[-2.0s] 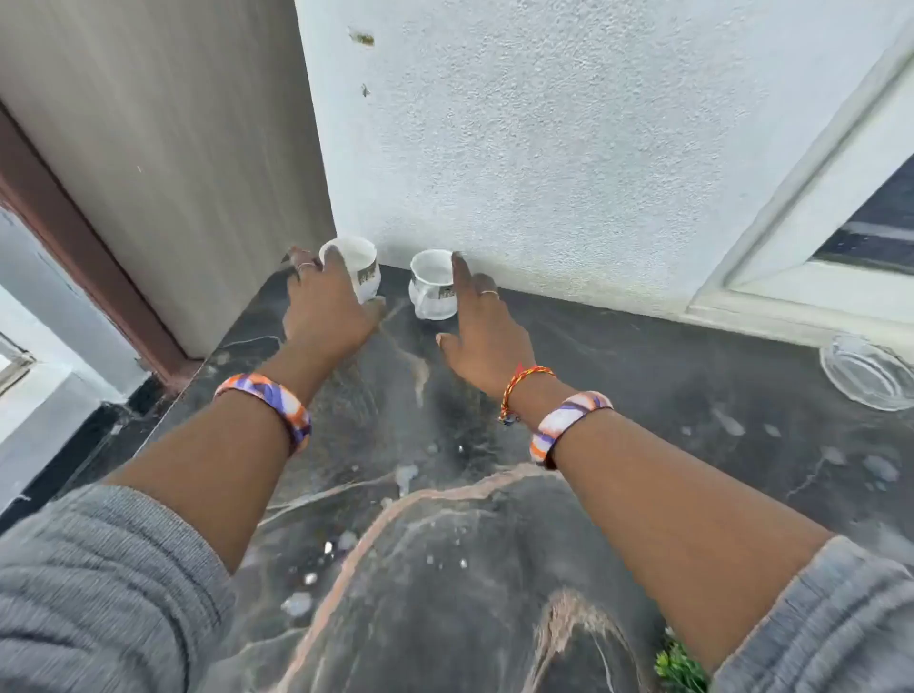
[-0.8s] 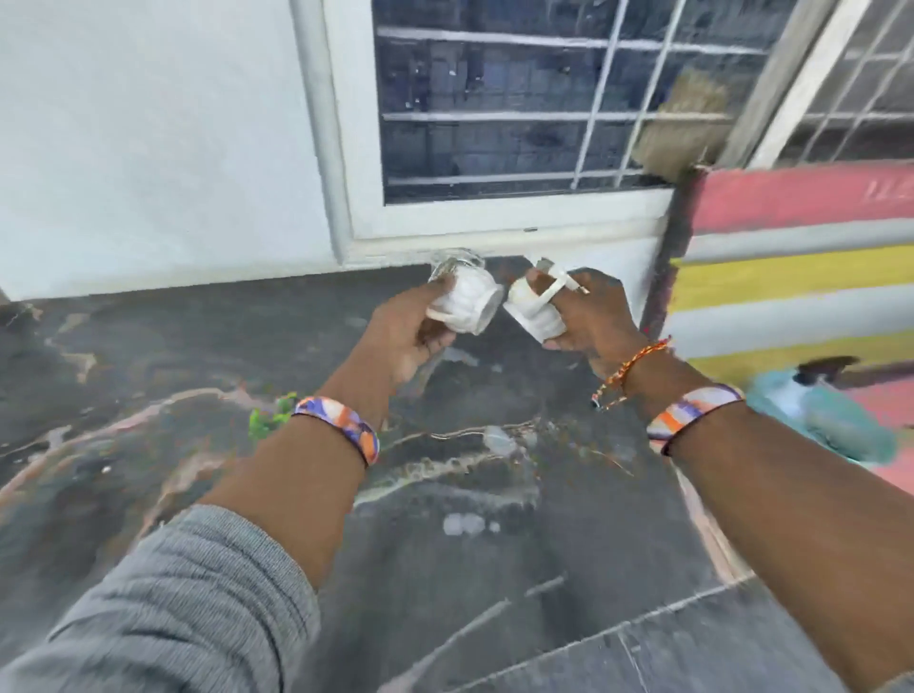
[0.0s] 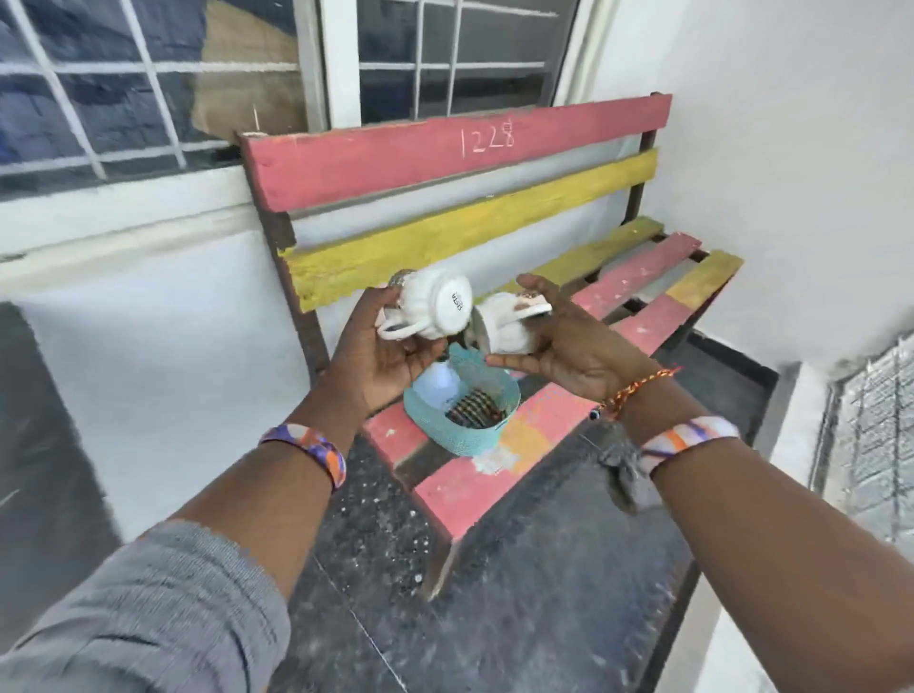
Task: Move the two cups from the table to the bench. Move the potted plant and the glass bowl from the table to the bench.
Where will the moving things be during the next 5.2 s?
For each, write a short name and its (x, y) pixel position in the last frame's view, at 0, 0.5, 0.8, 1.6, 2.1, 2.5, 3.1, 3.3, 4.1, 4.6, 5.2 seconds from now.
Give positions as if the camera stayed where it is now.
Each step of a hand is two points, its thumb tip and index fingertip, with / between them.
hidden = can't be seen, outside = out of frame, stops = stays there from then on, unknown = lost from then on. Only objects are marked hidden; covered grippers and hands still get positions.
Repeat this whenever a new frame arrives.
white ceramic cup: (431, 304) (559, 259) (560, 296) (533, 326) stops
white ceramic cup: (506, 324) (613, 291) (623, 308) (553, 322) stops
left hand: (401, 288)/(428, 291) (551, 247)/(556, 254) (565, 286)/(551, 295) (549, 326)/(515, 326) (569, 341)/(555, 326) unknown
right hand: (515, 318)/(513, 284) (611, 280)/(612, 273) (630, 310)/(611, 297) (556, 321)/(545, 309) (583, 326)/(572, 327) unknown

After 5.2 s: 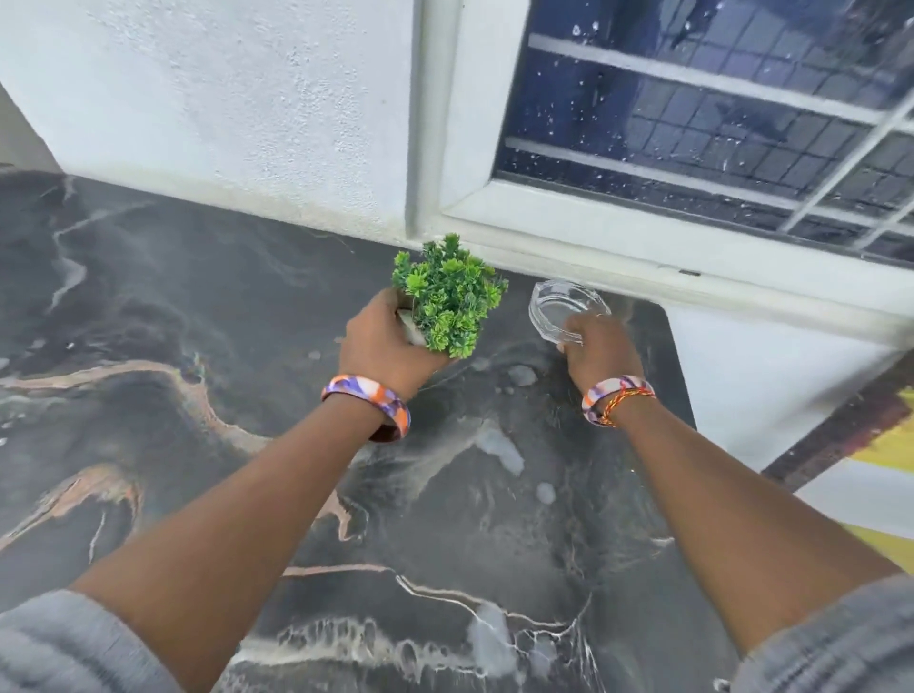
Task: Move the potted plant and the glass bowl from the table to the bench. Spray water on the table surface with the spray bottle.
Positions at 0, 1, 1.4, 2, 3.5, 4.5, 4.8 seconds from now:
small green plant in white pot: (444, 297) outside outside outside outside stops
clear glass bowl: (567, 310) outside outside outside outside hidden hidden
left hand: (465, 344)/(425, 306) outside outside outside outside outside outside
right hand: (577, 339)/(564, 330) outside outside outside outside outside outside

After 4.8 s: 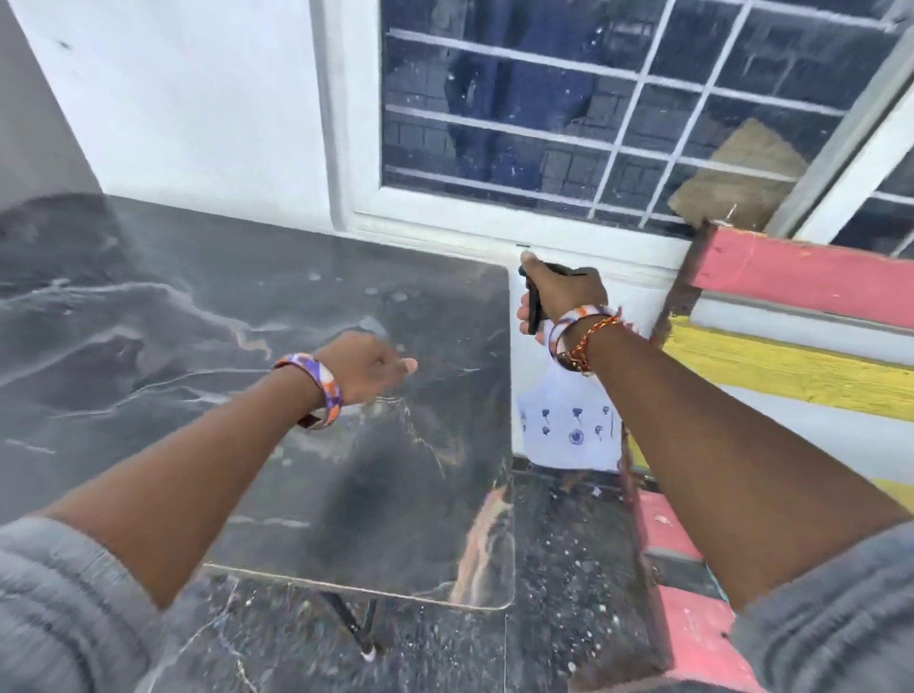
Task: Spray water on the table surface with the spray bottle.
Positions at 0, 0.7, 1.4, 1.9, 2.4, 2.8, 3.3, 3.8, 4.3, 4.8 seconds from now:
white spray bottle with black trigger: (568, 404) (374, 320) (352, 556) (49, 610) (36, 358) (186, 326) (243, 478) (357, 681) (582, 616) (849, 541)
left hand: (415, 352)/(382, 381) (224, 303)/(220, 309) (144, 391)/(148, 392) outside outside outside (91, 284)/(122, 291) (249, 403)/(280, 411) (503, 436)/(518, 445) (682, 435)/(682, 443)
right hand: (520, 251)/(519, 284) (319, 203)/(325, 232) (341, 349)/(334, 395) outside outside (177, 208)/(177, 222) (286, 317)/(279, 342) (399, 513)/(418, 486) (635, 530)/(642, 533) (901, 494)/outside

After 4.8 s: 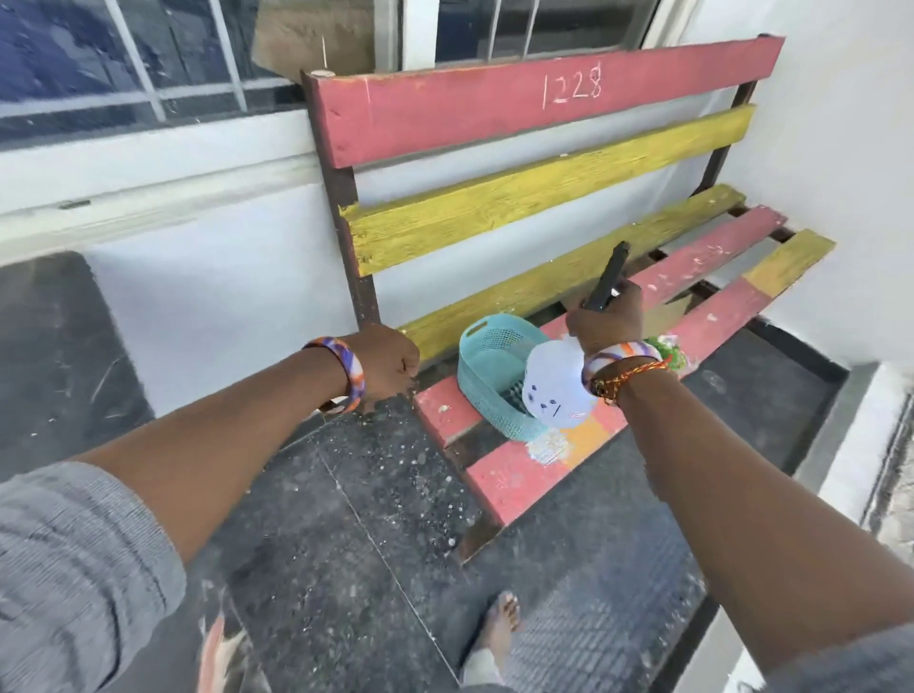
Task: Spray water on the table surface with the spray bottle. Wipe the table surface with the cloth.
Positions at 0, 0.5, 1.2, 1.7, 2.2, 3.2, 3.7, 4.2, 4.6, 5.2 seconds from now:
white spray bottle with black trigger: (564, 372) (512, 327) (510, 336) (510, 336) (510, 336) hidden hidden hidden hidden hidden
checkered cloth: hidden (537, 381) (532, 374) (529, 354) (403, 498) outside outside outside outside outside
left hand: (407, 365)/(414, 367) (495, 370)/(477, 374) (497, 380)/(493, 380) (513, 387)/(495, 373) (371, 406)/(381, 422) outside outside outside outside outside
right hand: (577, 309)/(592, 281) (502, 316)/(514, 296) (513, 415)/(534, 421) (521, 335)/(525, 342) (359, 389)/(346, 395) outside outside outside unknown

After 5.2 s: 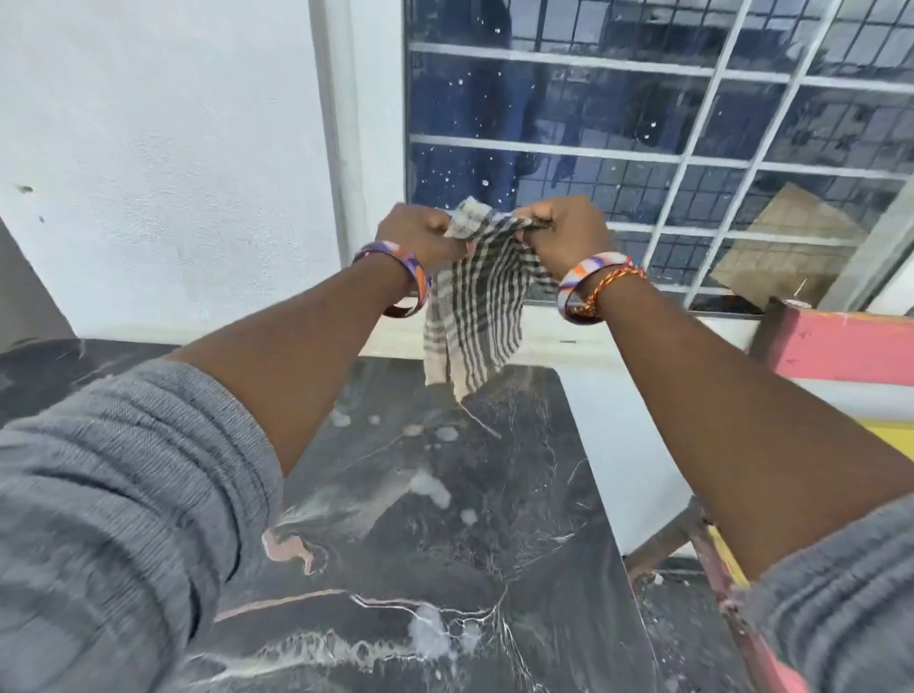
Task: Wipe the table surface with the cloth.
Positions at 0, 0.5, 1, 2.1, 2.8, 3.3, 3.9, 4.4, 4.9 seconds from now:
checkered cloth: (478, 297) (537, 439) (513, 424) (438, 386) (423, 394) (533, 445) (335, 507) (602, 644) outside
left hand: (478, 247)/(458, 246) (504, 452)/(470, 439) (335, 430)/(321, 458) (360, 456)/(339, 480) (355, 458)/(333, 481) (357, 454)/(338, 476) (246, 483)/(259, 471) (326, 579)/(338, 569) outside/(117, 659)
right hand: (527, 224)/(512, 215) (550, 410)/(538, 403) (451, 411)/(496, 399) (417, 378)/(437, 357) (403, 386)/(426, 363) (519, 432)/(550, 418) (313, 509)/(330, 465) (573, 621)/(625, 588) outside/(232, 641)

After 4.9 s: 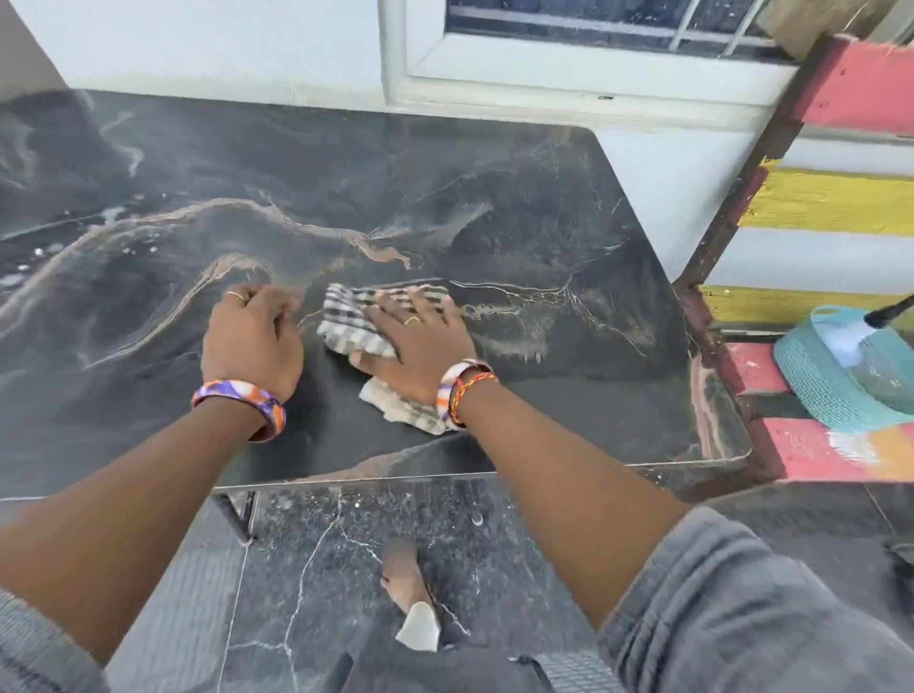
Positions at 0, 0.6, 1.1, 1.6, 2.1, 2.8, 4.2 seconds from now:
checkered cloth: (386, 350) (689, 401) (463, 420) (147, 477) outside (73, 39) (9, 327)
left hand: (277, 319)/(287, 304) (385, 345)/(394, 340) (324, 339)/(325, 354) (133, 366)/(97, 381) outside outside outside
right hand: (353, 356)/(365, 306) (674, 388)/(702, 363) (432, 412)/(468, 372) (116, 416)/(153, 386) (173, 347)/(143, 340) (273, 99)/(236, 107) outside

